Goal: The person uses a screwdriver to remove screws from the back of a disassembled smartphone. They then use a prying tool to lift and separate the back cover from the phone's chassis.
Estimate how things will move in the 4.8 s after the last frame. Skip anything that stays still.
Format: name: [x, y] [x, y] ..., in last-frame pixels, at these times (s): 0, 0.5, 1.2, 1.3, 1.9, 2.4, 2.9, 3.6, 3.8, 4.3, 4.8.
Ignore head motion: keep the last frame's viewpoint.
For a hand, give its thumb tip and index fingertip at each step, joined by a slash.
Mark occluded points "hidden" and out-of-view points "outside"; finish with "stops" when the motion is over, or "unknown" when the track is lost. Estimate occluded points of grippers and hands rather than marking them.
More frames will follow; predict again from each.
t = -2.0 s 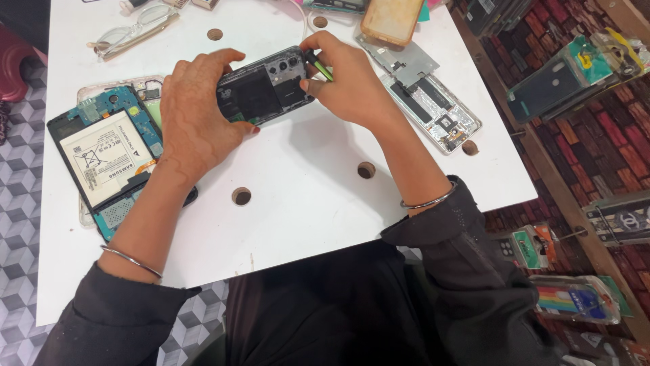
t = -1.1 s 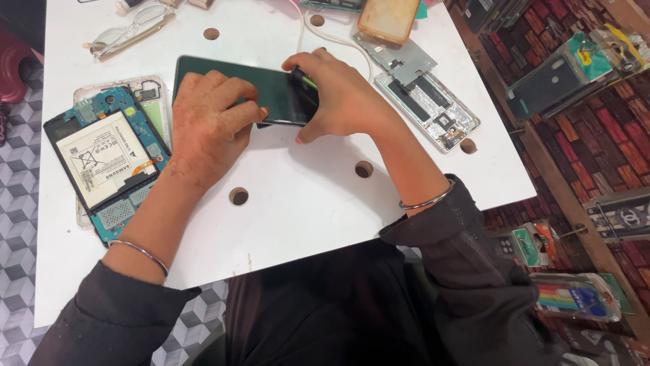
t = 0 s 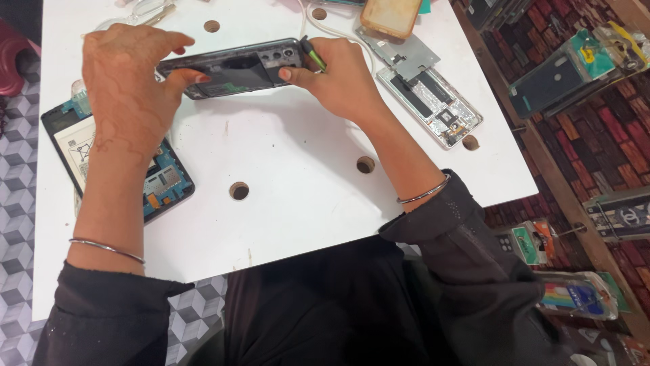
black smartphone with exposed back: [234, 70] [248, 70] [250, 89] [250, 89] [250, 90] [249, 95] [241, 99] stops
green and black screwdriver: [316, 58] [321, 55] [331, 56] [332, 55] [329, 56] [319, 98] [308, 112] [287, 109] [280, 118] [273, 103] [275, 127]
opened teal Samsung tablet with white casing: [102, 153] [102, 153] [102, 153] [102, 153] [102, 153] [102, 153] [102, 153] [105, 166] stops
left hand: [199, 79]/[184, 47] [218, 123]/[195, 48] [221, 129]/[202, 68] [220, 130]/[202, 70] [217, 136]/[201, 64] [218, 136]/[198, 68] [211, 147]/[175, 58] [162, 164]/[133, 90] [164, 178]/[153, 150] [184, 188]/[180, 174] [185, 185]/[182, 174]
right hand: [281, 75]/[309, 76] [300, 59]/[313, 63] [324, 75]/[319, 73] [324, 73]/[321, 76] [320, 63]/[317, 69] [316, 142]/[311, 124] [309, 142]/[307, 135] [273, 123]/[272, 110] [270, 132]/[268, 120] [268, 113]/[258, 101] [267, 146]/[265, 134]

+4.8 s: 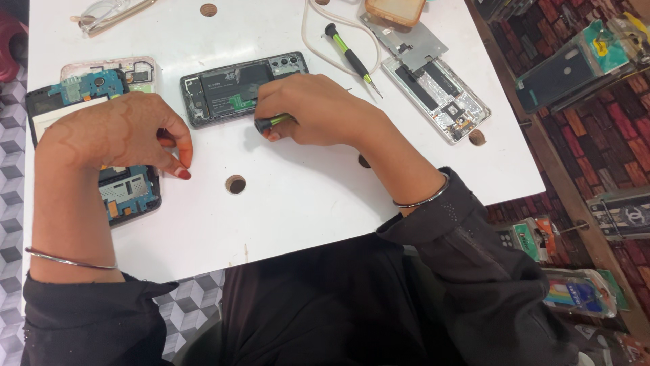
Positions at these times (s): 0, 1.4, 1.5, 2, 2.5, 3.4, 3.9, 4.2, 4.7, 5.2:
black smartphone with exposed back: [242, 89] [266, 119] [270, 122] [275, 130] [275, 130] [275, 130] [275, 130] [291, 130] [261, 147] [249, 145]
green and black screwdriver: [278, 120] [263, 86] [261, 84] [254, 78] [252, 80] [254, 88] [263, 63] [299, 43] [325, 31] [324, 41]
left hand: [183, 179]/[179, 167] [234, 128]/[233, 123] [241, 123]/[239, 119] [229, 92]/[226, 88] [226, 91]/[231, 86] [206, 85]/[213, 74] [218, 84]/[219, 78] [278, 165]/[274, 117] [250, 189]/[261, 128] [263, 183]/[266, 118]
right hand: [270, 140]/[267, 127] [270, 94]/[264, 82] [270, 91]/[264, 79] [271, 89]/[259, 70] [254, 87]/[249, 75] [255, 93]/[248, 85] [262, 62]/[262, 57] [287, 48]/[291, 38] [313, 42]/[305, 39] [294, 72]/[298, 54]

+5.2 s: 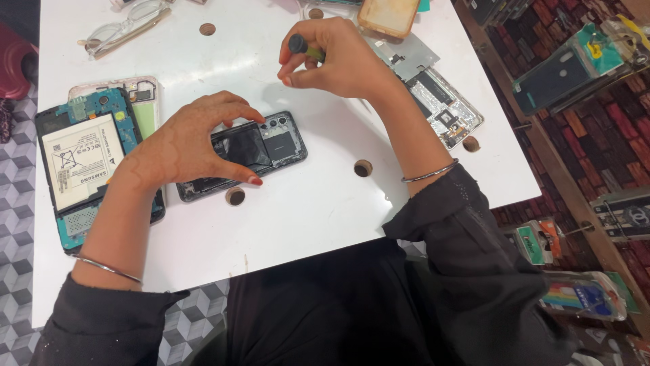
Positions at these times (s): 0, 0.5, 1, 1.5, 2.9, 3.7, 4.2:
green and black screwdriver: [313, 51] [306, 97] [296, 112] [283, 126] [275, 123] [280, 130] [281, 121]
right hand: [285, 81]/[288, 65] [304, 135]/[301, 119] [296, 148]/[288, 133] [284, 161]/[272, 146] [279, 159]/[277, 144] [278, 157]/[274, 148] [284, 151]/[286, 144]

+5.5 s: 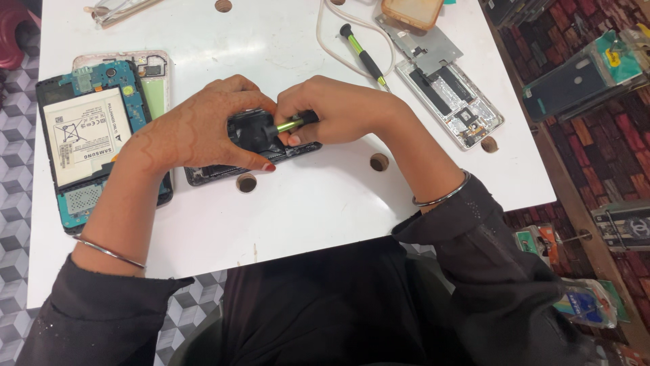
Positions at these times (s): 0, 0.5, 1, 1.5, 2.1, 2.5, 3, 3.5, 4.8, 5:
green and black screwdriver: [292, 124] [293, 126] [293, 126] [290, 123] [300, 59] [320, 75] [309, 106] [313, 109] [319, 131] [315, 134]
left hand: [268, 177]/[273, 118] [269, 175]/[270, 122] [268, 176]/[270, 122] [269, 176]/[270, 117] [280, 170]/[285, 117] [289, 172]/[291, 121] [286, 180]/[289, 125] [284, 182]/[288, 126] [285, 182]/[294, 125] [287, 186]/[296, 130]
right hand: [291, 145]/[286, 140] [293, 150]/[285, 145] [293, 150]/[285, 145] [289, 146]/[282, 142] [293, 68]/[299, 6] [319, 115]/[322, 28] [314, 139]/[308, 51] [316, 142]/[312, 57] [307, 170]/[320, 110] [312, 144]/[315, 113]

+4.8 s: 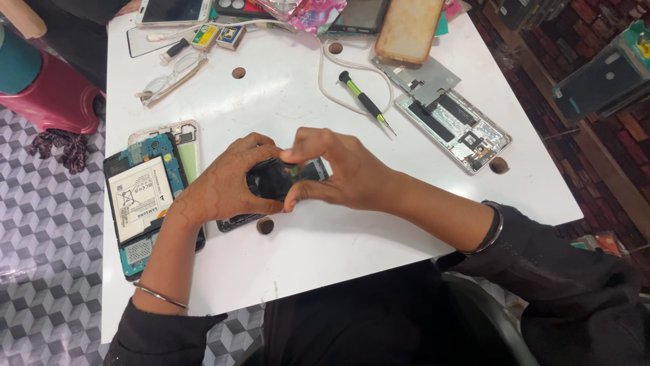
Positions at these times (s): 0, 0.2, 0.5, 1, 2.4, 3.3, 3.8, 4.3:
black smartphone with exposed back: [272, 186] [272, 186] [272, 186] [272, 186] [260, 195] [275, 193] [268, 195] [263, 190]
green and black screwdriver: [295, 171] [287, 176] [292, 171] [284, 173] [268, 181] [286, 155] [290, 152] [290, 138]
left hand: [284, 214]/[288, 162] [285, 217]/[290, 167] [286, 201]/[286, 176] [285, 195]/[292, 179] [249, 184]/[230, 171] [263, 188]/[260, 170] [264, 192]/[256, 171] [262, 195]/[250, 172]
right hand: [291, 205]/[289, 154] [289, 183]/[281, 160] [290, 206]/[293, 157] [280, 193]/[282, 163] [278, 195]/[251, 161] [290, 174]/[270, 126] [287, 187]/[279, 123] [293, 152]/[282, 116]

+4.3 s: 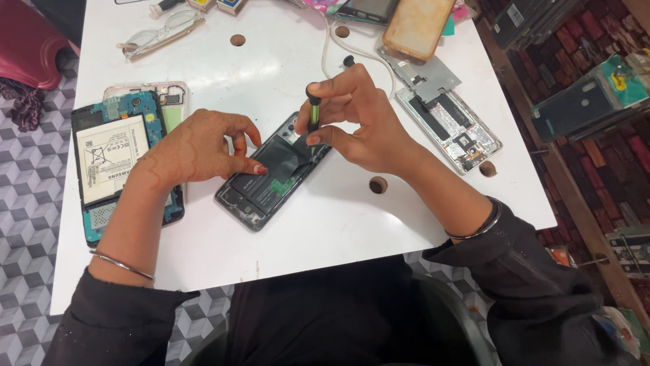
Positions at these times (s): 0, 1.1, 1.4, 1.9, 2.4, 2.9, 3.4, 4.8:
green and black screwdriver: [314, 118] [317, 115] [309, 119] [311, 116] [308, 123] [307, 126] [310, 120] [328, 130]
left hand: [264, 177]/[252, 152] [267, 177]/[255, 151] [254, 147]/[244, 143] [243, 125]/[245, 121] [246, 126]/[246, 125] [242, 124]/[246, 125] [242, 122]/[248, 116] [287, 142]/[287, 138]
right hand: [311, 134]/[314, 93] [309, 147]/[321, 92] [306, 133]/[310, 98] [307, 125]/[309, 91] [302, 159]/[310, 96] [301, 154]/[311, 101] [299, 140]/[313, 93] [298, 153]/[294, 137]

